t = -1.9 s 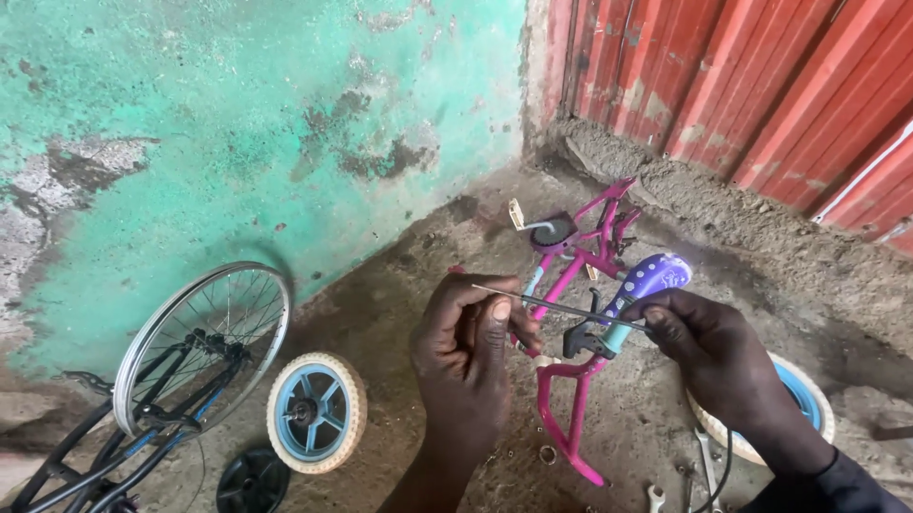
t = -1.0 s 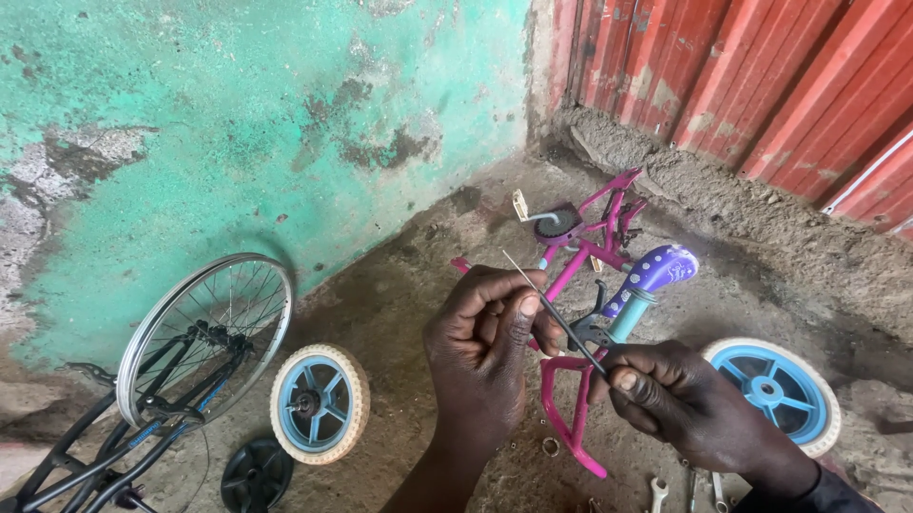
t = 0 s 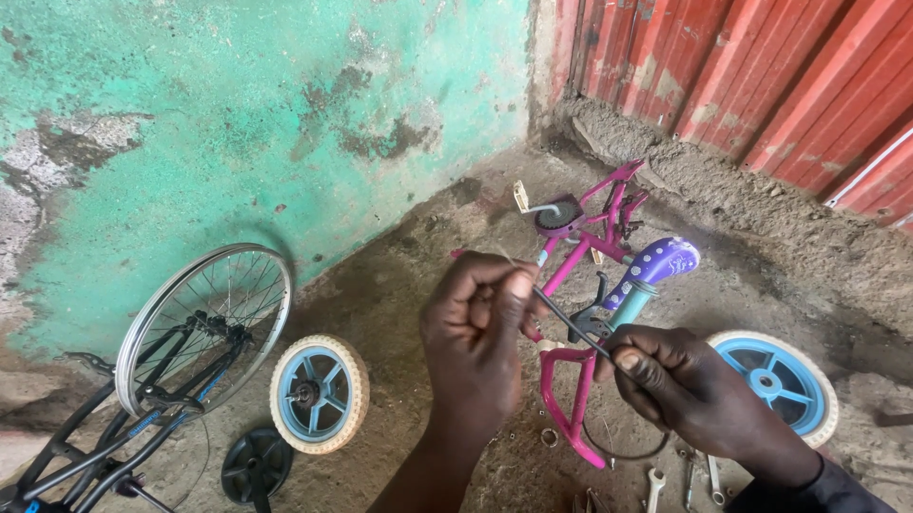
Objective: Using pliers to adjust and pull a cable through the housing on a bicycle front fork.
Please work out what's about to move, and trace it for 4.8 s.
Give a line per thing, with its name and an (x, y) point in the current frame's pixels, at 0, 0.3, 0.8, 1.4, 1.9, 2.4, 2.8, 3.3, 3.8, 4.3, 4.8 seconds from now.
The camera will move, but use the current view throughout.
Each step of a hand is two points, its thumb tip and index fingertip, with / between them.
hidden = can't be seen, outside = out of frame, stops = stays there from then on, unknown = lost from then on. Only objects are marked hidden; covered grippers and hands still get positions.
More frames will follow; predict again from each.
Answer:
thin steel brake cable: (519, 272) (493, 264) (512, 266) (427, 269) (446, 255) (518, 251) (604, 270) (609, 267) (605, 264) stops
black cable housing: (589, 341) (583, 337) (590, 341) (569, 361) (590, 359) (593, 341) (608, 368) (639, 421) (645, 421) (643, 417) (677, 466)
left hand: (526, 281)/(525, 280) (495, 263)/(495, 264) (506, 265)/(515, 256) (327, 203)/(331, 194) (370, 205)/(381, 188) (495, 230)/(482, 211) (596, 258)/(577, 259) (589, 249)/(584, 252) (583, 245)/(592, 239) (599, 260)/(602, 242) (627, 286)/(621, 268)
right hand: (620, 351)/(625, 395) (605, 355)/(606, 387) (610, 353)/(600, 382) (596, 374)/(590, 397) (613, 370)/(623, 402) (601, 370)/(585, 352) (634, 312)/(619, 303) (647, 317)/(626, 298) (633, 328)/(642, 300) (645, 329)/(653, 307) (638, 321)/(669, 316)

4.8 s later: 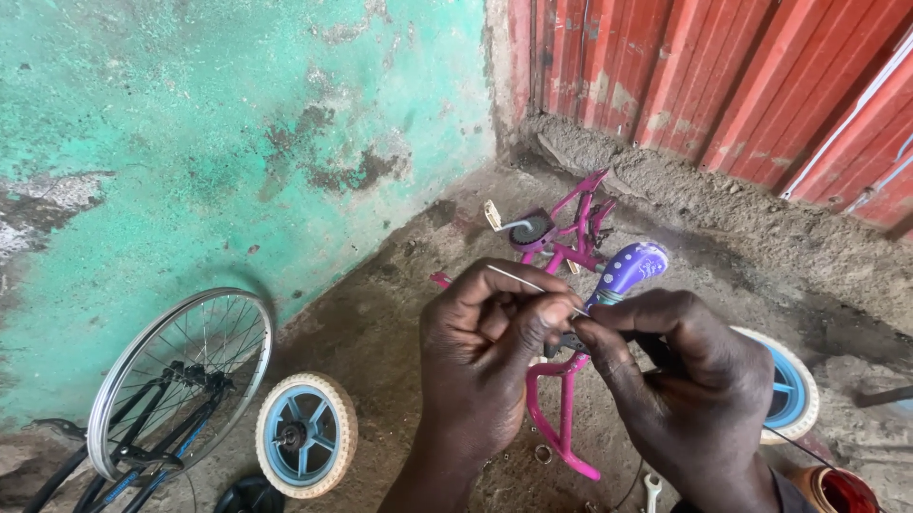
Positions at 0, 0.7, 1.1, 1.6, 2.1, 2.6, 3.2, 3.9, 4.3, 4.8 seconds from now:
thin steel brake cable: (541, 289) (521, 281) (520, 279) (518, 277) (485, 272) (427, 288) (517, 319) (460, 279) (449, 277) (514, 303)
black cable housing: (633, 484) (638, 478) (645, 483) (647, 469) (618, 452) (596, 412) (602, 430) (578, 421) (567, 423) (585, 438)
left hand: (562, 312)/(555, 294) (542, 301)/(531, 279) (547, 307)/(539, 288) (503, 286)/(497, 263) (472, 280)/(457, 265) (314, 251)/(312, 234) (504, 287)/(521, 289) (486, 287)/(507, 291) (469, 286)/(493, 276) (527, 320)/(549, 326)
right hand: (585, 341)/(612, 333) (601, 334)/(620, 328) (598, 339)/(622, 349) (596, 344)/(614, 344) (570, 356)/(568, 338) (558, 360)/(543, 357) (545, 340)/(542, 358) (539, 346)/(531, 362) (534, 359)/(527, 368) (541, 362)/(539, 368)

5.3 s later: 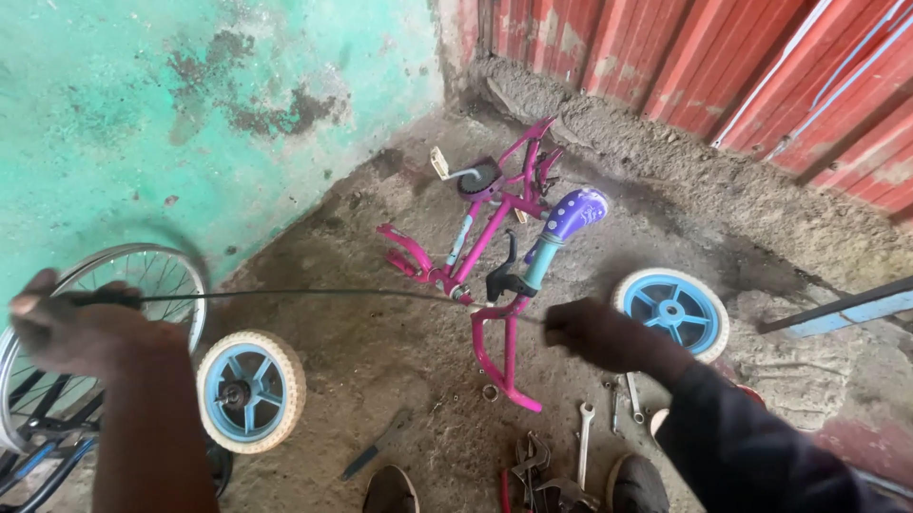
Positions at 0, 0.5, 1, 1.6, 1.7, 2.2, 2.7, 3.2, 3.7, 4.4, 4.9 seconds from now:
pink child's bicycle frame: (489, 229) (489, 229) (489, 229) (489, 229) (489, 229) (489, 229) (489, 229) (482, 236) (529, 188) (591, 222) (558, 237)
black cable housing: (321, 292) (394, 405) (466, 312) (464, 304) (467, 306) (454, 334) hidden hidden hidden (424, 222) (424, 222)
left hand: (13, 313)/(47, 276) (293, 310)/(284, 318) (476, 304)/(488, 307) (483, 308)/(490, 307) (476, 312)/(479, 312) (460, 326)/(467, 317) (438, 341)/(451, 345) (441, 308)/(454, 324) (497, 207)/(477, 219) (496, 287)/(487, 264) (490, 288)/(486, 269)
right hand: (551, 337)/(549, 343) (537, 319)/(539, 312) (512, 314)/(511, 303) (503, 308)/(503, 310) (514, 309)/(515, 304) (541, 319)/(547, 305) (531, 291)/(525, 235) (543, 320)/(546, 301) unknown

